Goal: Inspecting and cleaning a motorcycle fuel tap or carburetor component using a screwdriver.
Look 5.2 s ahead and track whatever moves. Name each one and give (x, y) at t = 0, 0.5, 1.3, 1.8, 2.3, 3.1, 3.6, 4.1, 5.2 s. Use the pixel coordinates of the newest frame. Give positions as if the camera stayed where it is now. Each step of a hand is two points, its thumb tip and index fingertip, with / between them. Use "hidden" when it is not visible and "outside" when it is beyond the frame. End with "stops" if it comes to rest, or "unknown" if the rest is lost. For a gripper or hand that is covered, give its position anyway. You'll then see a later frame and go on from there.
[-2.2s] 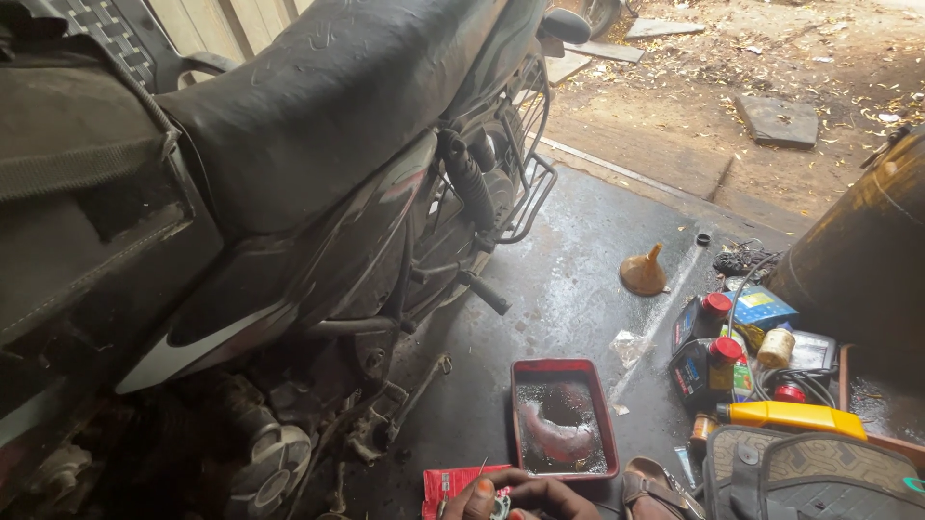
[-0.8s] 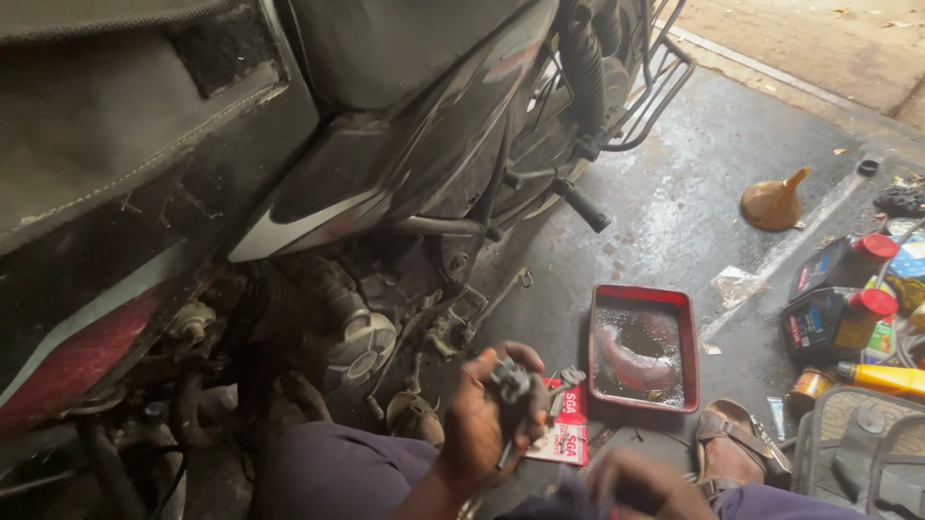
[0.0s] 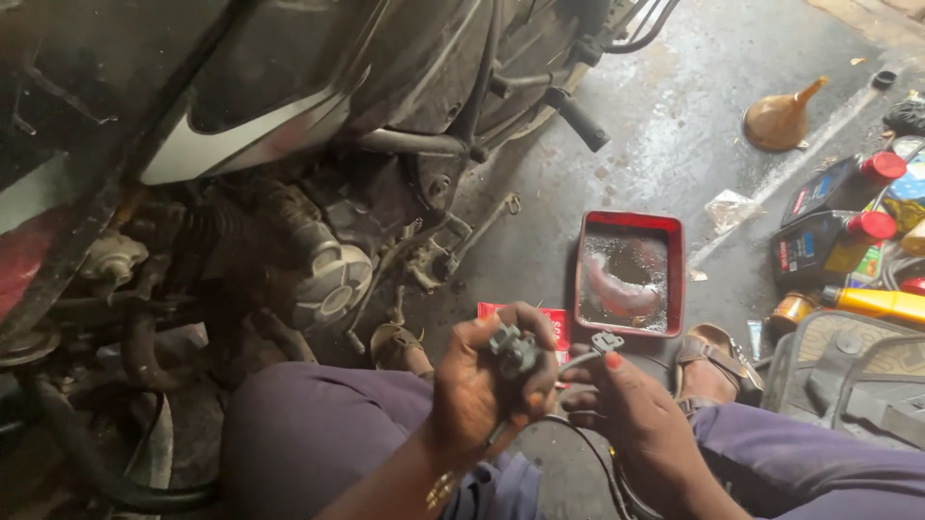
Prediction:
small grey and black valve body: (512, 351) (534, 345) (553, 357) (558, 355) (557, 354) (558, 345) (561, 343) (561, 337) (559, 344)
black plug connector with cable: (606, 344) (607, 349) (609, 358) (607, 357) (610, 353) (612, 349) (599, 356) (581, 369) (588, 363)
left hand: (486, 312)/(542, 341) (502, 296)/(553, 329) (530, 315)/(588, 349) (534, 331)/(588, 336) (533, 349)/(589, 345) (577, 365)/(555, 332) stops
right hand: (613, 363)/(571, 363) (818, 307)/(787, 262) (624, 380)/(624, 346) (625, 378)/(619, 343) (623, 380)/(626, 344) (623, 376)/(621, 337) (610, 385)/(614, 347) (595, 398)/(601, 363) (608, 384)/(599, 359)

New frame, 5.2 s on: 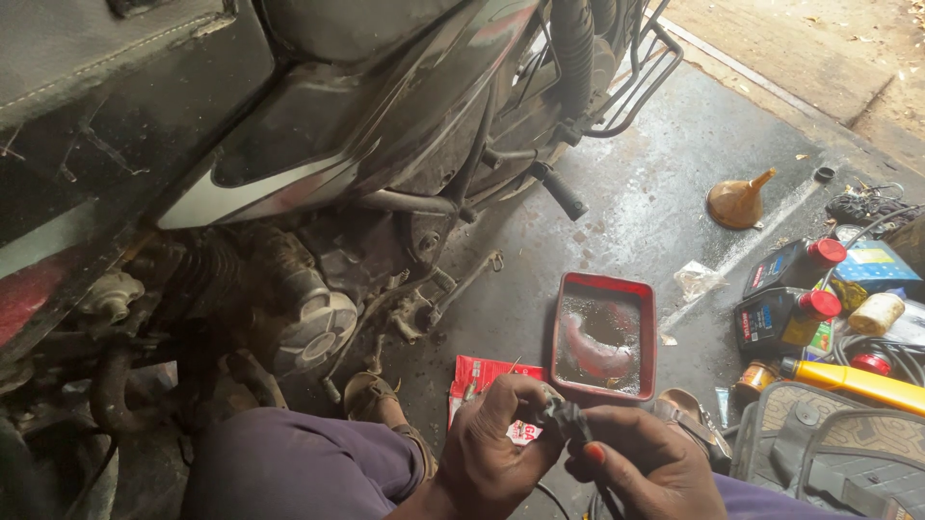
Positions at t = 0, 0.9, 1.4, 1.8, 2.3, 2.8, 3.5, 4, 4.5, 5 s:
small grey and black valve body: (551, 413) (565, 431) (566, 428) (568, 426) (564, 425) (563, 429) (543, 451) (537, 462) (537, 463) (559, 441)
black plug connector with cable: (575, 428) (591, 432) (594, 430) (600, 423) (600, 421) (600, 425) (586, 447) (571, 471) (570, 476) (596, 444)
left hand: (563, 430)/(543, 399) (553, 441)/(590, 430) (556, 442)/(590, 424) (555, 437)/(589, 421) (546, 430)/(578, 413) (541, 420)/(579, 424) (540, 401)/(575, 437) (544, 391)/(561, 453) (534, 374)/(557, 467) (554, 440)/(584, 437)
right hand: (595, 451)/(586, 423) (612, 457)/(607, 421) (615, 456)/(611, 418) (622, 450)/(616, 414) (619, 450)/(615, 414) (619, 453)/(614, 417) (617, 475)/(606, 435) (606, 488)/(588, 453) (604, 489)/(585, 453) (625, 467)/(607, 433)

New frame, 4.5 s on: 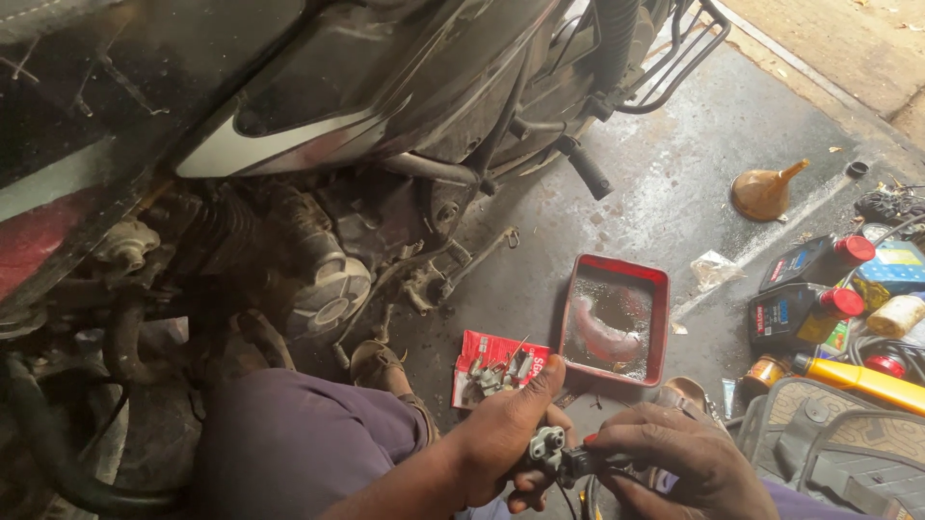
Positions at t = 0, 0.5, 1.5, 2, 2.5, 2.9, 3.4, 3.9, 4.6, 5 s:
small grey and black valve body: (546, 449) (572, 429) (577, 403) (580, 404) (579, 408) (577, 411) (579, 409) (562, 414) (582, 411) (585, 411)
black plug connector with cable: (580, 464) (607, 433) (622, 412) (615, 418) (607, 425) (603, 427) (610, 420) (605, 422) (616, 418) (615, 422)
left hand: (549, 359)/(566, 454) (567, 428)/(597, 426) (587, 432)/(606, 389) (588, 438)/(609, 387) (585, 436)/(605, 385) (580, 440)/(605, 387) (583, 431)/(601, 392) (601, 439)/(577, 372) (599, 450)/(608, 403) (592, 446)/(593, 392)
right hand: (613, 479)/(596, 442) (635, 458)/(619, 423) (639, 443)/(635, 405) (627, 448)/(624, 411) (619, 458)/(617, 431) (617, 464)/(621, 434) (632, 455)/(630, 420) (626, 453)/(625, 421) (634, 446)/(629, 408) (634, 449)/(630, 411)

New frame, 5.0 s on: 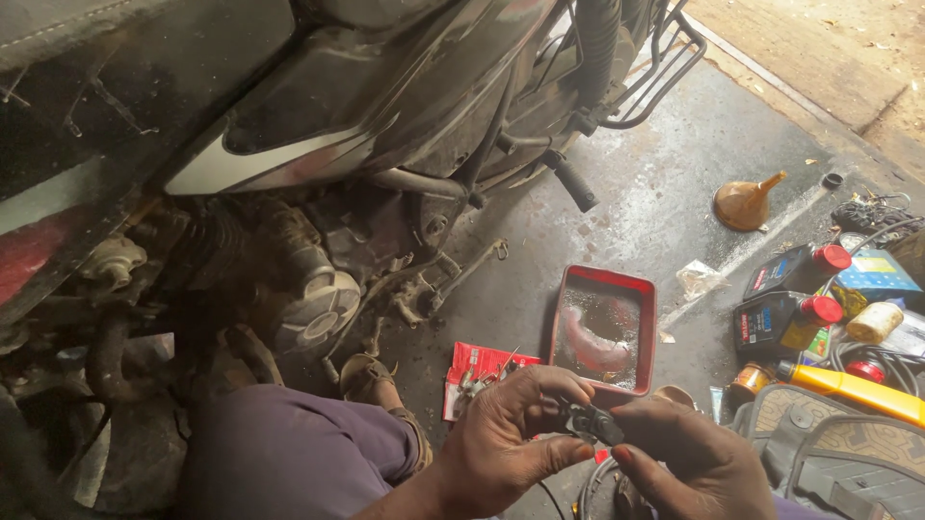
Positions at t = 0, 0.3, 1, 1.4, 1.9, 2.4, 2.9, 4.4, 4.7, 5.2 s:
small grey and black valve body: (577, 417) (570, 416) (544, 411) (562, 415) (561, 422) (564, 425) (561, 421) (541, 426) (539, 419) (520, 382)
black plug connector with cable: (607, 429) (610, 425) (599, 427) (602, 422) (596, 428) (600, 432) (642, 401) (598, 414) (601, 417) (545, 359)
left hand: (583, 451)/(584, 398) (583, 454)/(575, 408) (588, 443)/(561, 412) (564, 438)/(585, 397) (563, 447)/(582, 411) (562, 453)/(583, 415) (565, 449)/(579, 408) (586, 442)/(574, 428) (584, 433)/(590, 413) (555, 387)/(564, 382)
right hand: (625, 455)/(621, 418) (629, 454)/(626, 418) (621, 457)/(618, 421) (620, 452)/(618, 415) (608, 458)/(617, 442) (606, 456)/(616, 445) (659, 427)/(648, 395) (633, 420)/(607, 413) (615, 423)/(583, 418) (603, 350)/(604, 334)

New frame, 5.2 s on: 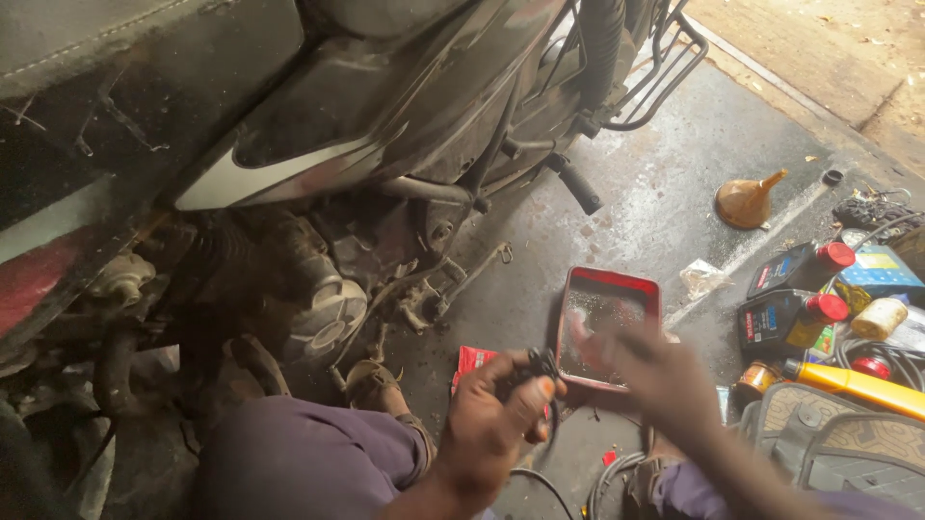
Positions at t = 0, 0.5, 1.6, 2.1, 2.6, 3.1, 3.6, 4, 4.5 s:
small grey and black valve body: (517, 387) (503, 407) (513, 414) (518, 425) (488, 365) (496, 366) (499, 368) (526, 407) (534, 416)
black plug connector with cable: (542, 364) (535, 383) (553, 395) (563, 413) (518, 344) (529, 338) (531, 344) (567, 389) (572, 396)
small thin screwdriver: hidden hidden hidden (590, 409) (515, 485) (538, 451) (564, 413) (585, 380) (587, 392)
left hand: (553, 392)/(561, 387) (536, 402)/(544, 394) (552, 413)/(556, 394) (556, 430)/(559, 417) (527, 365)/(526, 350) (531, 361)/(531, 349) (535, 365)/(533, 353) (559, 404)/(562, 392) (572, 420)/(568, 402)
right hand: (601, 353)/(601, 337) (612, 229)/(620, 219) (640, 429)/(635, 418) (613, 428)/(593, 442) (528, 505)/(516, 485) outside (499, 494)/(492, 485) (615, 407)/(603, 390) (589, 414)/(583, 399)

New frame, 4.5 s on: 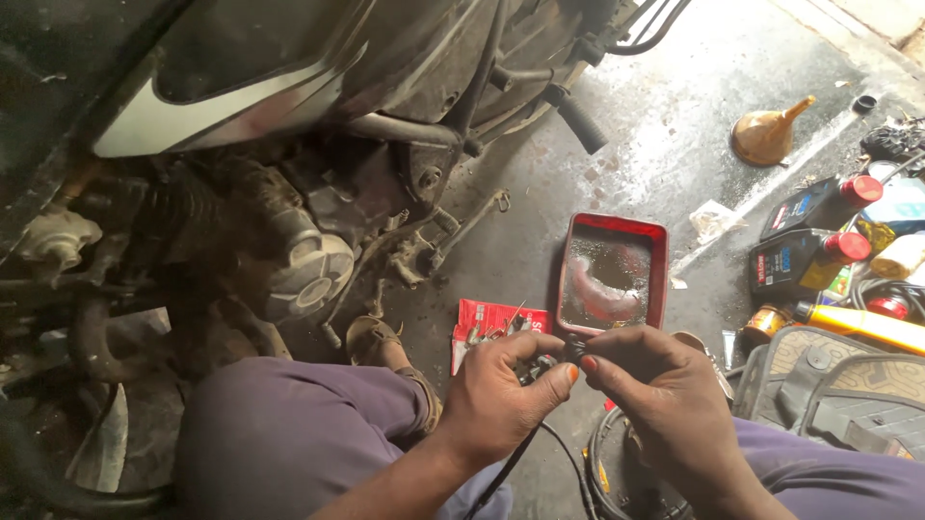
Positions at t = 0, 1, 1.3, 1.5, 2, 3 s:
black plug connector with cable: (572, 348) (578, 360) (578, 364) (578, 366) (581, 364) (577, 357)
left hand: (572, 372)/(569, 355) (573, 379)/(576, 366) (572, 381)/(574, 374) (567, 374)/(572, 377) (567, 366)/(573, 369) (513, 346)/(547, 328)

